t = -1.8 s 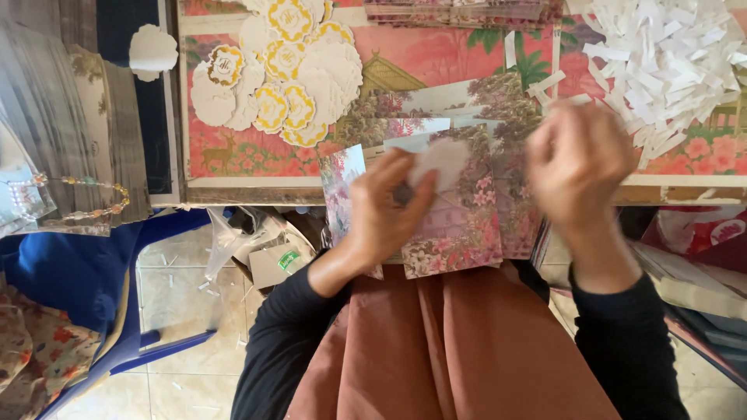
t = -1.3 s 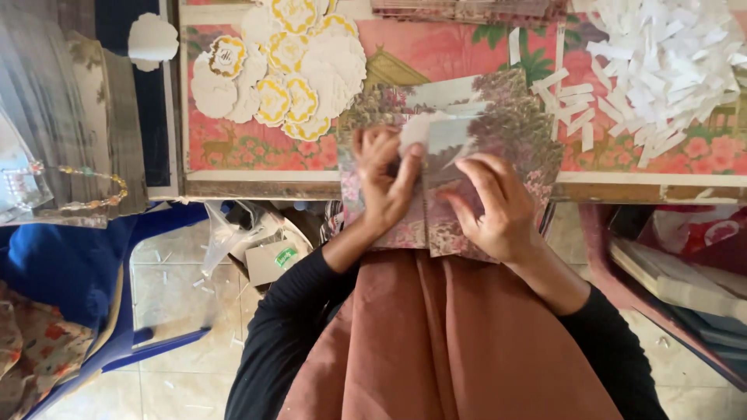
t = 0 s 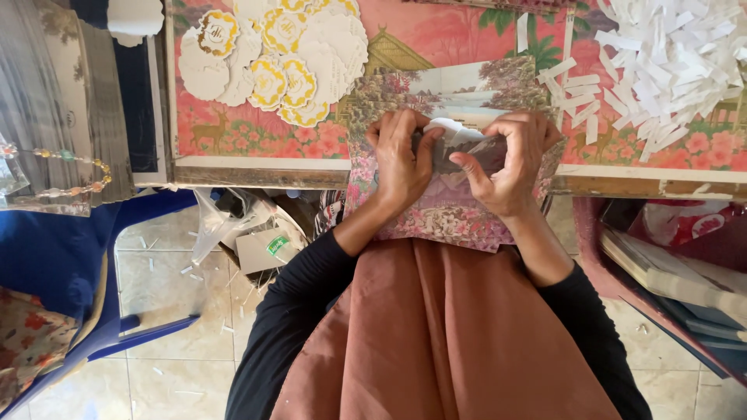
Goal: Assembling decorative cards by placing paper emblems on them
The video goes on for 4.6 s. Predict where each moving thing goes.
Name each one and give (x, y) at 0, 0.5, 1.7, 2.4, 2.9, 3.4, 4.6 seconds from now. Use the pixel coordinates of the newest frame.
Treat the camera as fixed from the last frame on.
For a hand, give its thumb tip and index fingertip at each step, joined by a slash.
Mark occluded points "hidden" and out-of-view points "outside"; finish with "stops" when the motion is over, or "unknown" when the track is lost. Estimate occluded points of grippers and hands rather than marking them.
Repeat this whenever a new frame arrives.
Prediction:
white and gold paper emblem: (451, 131) (377, 92) (448, 172) (444, 177) (446, 176) (465, 166) hidden
left hand: (444, 132)/(428, 129) (361, 110)/(354, 123) (427, 161)/(418, 168) (432, 172)/(411, 182) (436, 230)/(449, 182) (311, 74)/(296, 54) (197, 22)/(195, 35)
right hand: (452, 166)/(490, 138) (453, 176)/(494, 135) (464, 172)/(474, 155) (457, 173)/(460, 156) (477, 143)/(488, 121) outside (477, 229)/(486, 187)

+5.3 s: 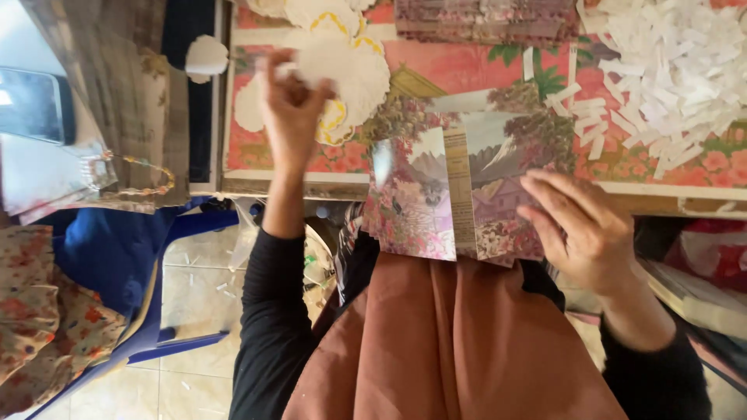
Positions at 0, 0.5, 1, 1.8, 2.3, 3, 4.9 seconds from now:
floral landscape gatefold card: (461, 189) (452, 177) (452, 177) (452, 177) (452, 177) (457, 161) hidden
white and gold paper emblem: (323, 61) (478, 163) (483, 169) (490, 162) (436, 146) (485, 161) hidden
left hand: (330, 79)/(298, 59) (480, 182)/(481, 174) (475, 188)/(474, 185) (485, 197)/(476, 206) (425, 159)/(426, 162) (442, 159)/(437, 167) (276, 94)/(247, 78)
right hand: (518, 207)/(525, 181) (496, 146)/(494, 143) (505, 160)/(509, 150) (491, 167)/(498, 161) (558, 135)/(557, 133) (503, 167)/(512, 145) (572, 161)/(599, 110)

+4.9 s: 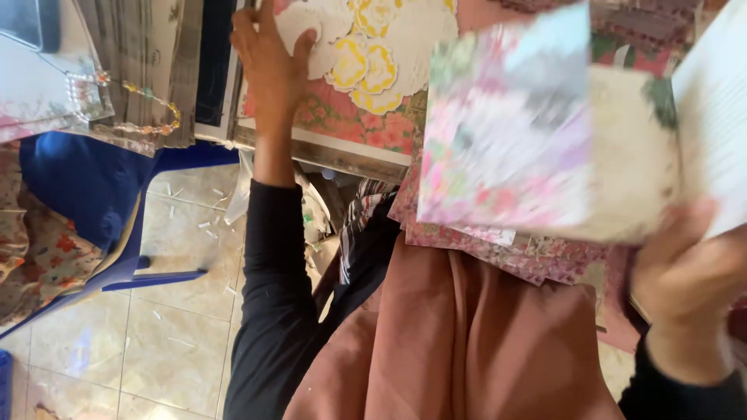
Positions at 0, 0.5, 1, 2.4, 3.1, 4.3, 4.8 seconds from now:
floral landscape gatefold card: (584, 140) (539, 182) (530, 187) (541, 198) (506, 194) (497, 191) (519, 184)
white and gold paper emblem: hidden (388, 39) (433, 19) (559, 139) (533, 186) (483, 190) (510, 180)
left hand: (315, 39)/(283, 11) (375, 43)/(370, 29) (436, 54)/(432, 50) (551, 148)/(543, 142) (498, 159)/(497, 159) (473, 189)/(452, 184) (508, 205)/(489, 156)
right hand: (687, 221)/(736, 166) (570, 233)/(598, 198) (580, 158)/(598, 133) (698, 99)/(719, 73) (547, 196)/(554, 191) (493, 191)/(505, 175) unknown

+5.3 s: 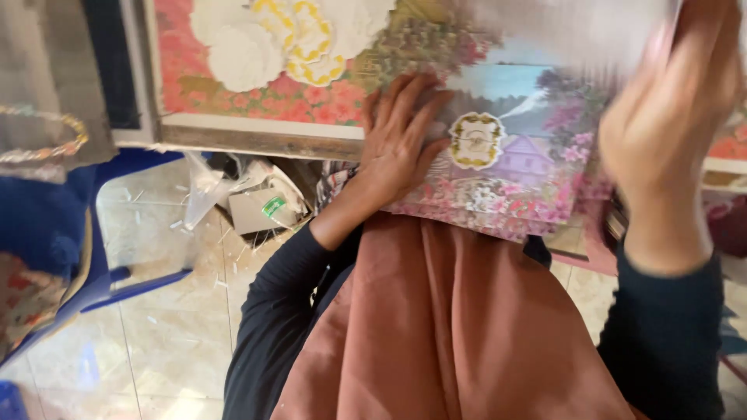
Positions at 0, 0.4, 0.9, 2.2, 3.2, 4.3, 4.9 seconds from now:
floral landscape gatefold card: hidden (506, 124) (508, 127) (506, 134) (506, 134) (488, 142) (496, 140)
white and gold paper emblem: hidden hidden hidden (520, 91) (553, 113) (476, 137) (477, 142)
left hand: (452, 137)/(443, 99) (244, 29)/outside outside (511, 112)/(521, 89) (494, 113)/(501, 82) (464, 134)/(432, 145) (282, 86)/(243, 48)

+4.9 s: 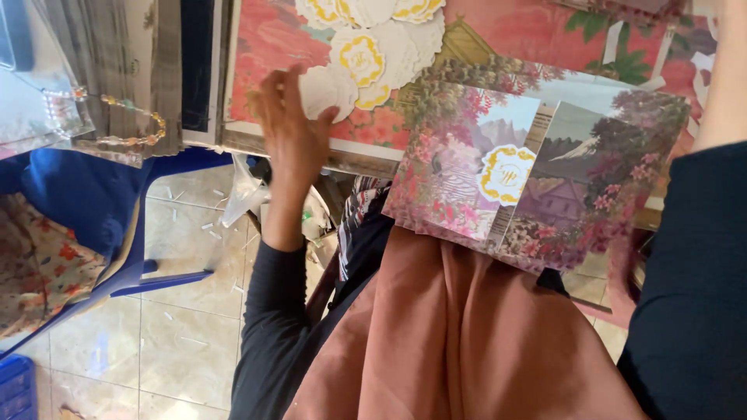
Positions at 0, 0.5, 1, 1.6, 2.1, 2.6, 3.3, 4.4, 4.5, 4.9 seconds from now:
floral landscape gatefold card: hidden (549, 150) (533, 150) (553, 169) (553, 169) (553, 169) (553, 169) (553, 169) (553, 169) (545, 165)
white and gold paper emblem: (326, 93) (319, 82) (319, 80) (543, 146) (544, 164) (553, 149) (561, 104) (617, 149) (605, 150) (536, 154)
white scalloped paper emblem: hidden hidden hidden hidden hidden hidden hidden (367, 62) (340, 66) (340, 81)
left hand: (334, 109)/(308, 74) (318, 93)/(291, 77) (340, 88)/(316, 86) (544, 157)/(566, 100) (545, 166)/(569, 98) (544, 171)/(578, 119) (550, 117)/(562, 88) (380, 53)/(371, 23) (357, 51)/(332, 23) (493, 158)/(495, 142)

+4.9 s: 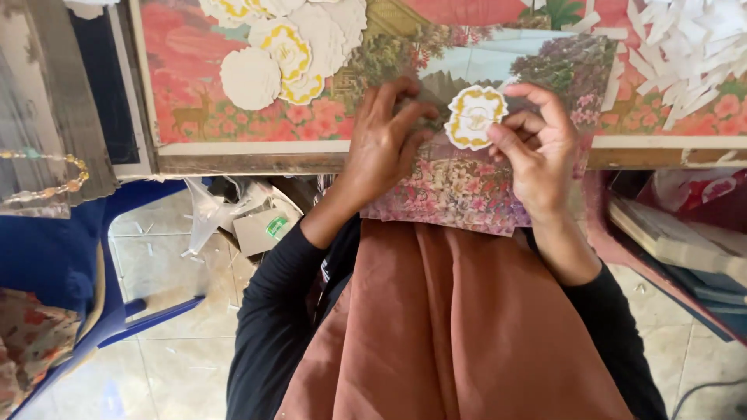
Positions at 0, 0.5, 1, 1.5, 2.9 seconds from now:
floral landscape gatefold card: (473, 128) (477, 126) (483, 122) (479, 174) hidden
white and gold paper emblem: (475, 117) (458, 123) (457, 121) (454, 169) hidden
stack of floral cards: (481, 134) (481, 134) (484, 126) (465, 156) (484, 104)
left hand: (434, 129)/(431, 112) (448, 119)/(422, 127) (422, 132)/(371, 75) (388, 141)/(344, 95) (384, 136)/(371, 106)
right hand: (487, 126)/(509, 94) (465, 129)/(483, 114) (547, 129)/(613, 88) (526, 190)/(561, 157) (551, 168)/outside

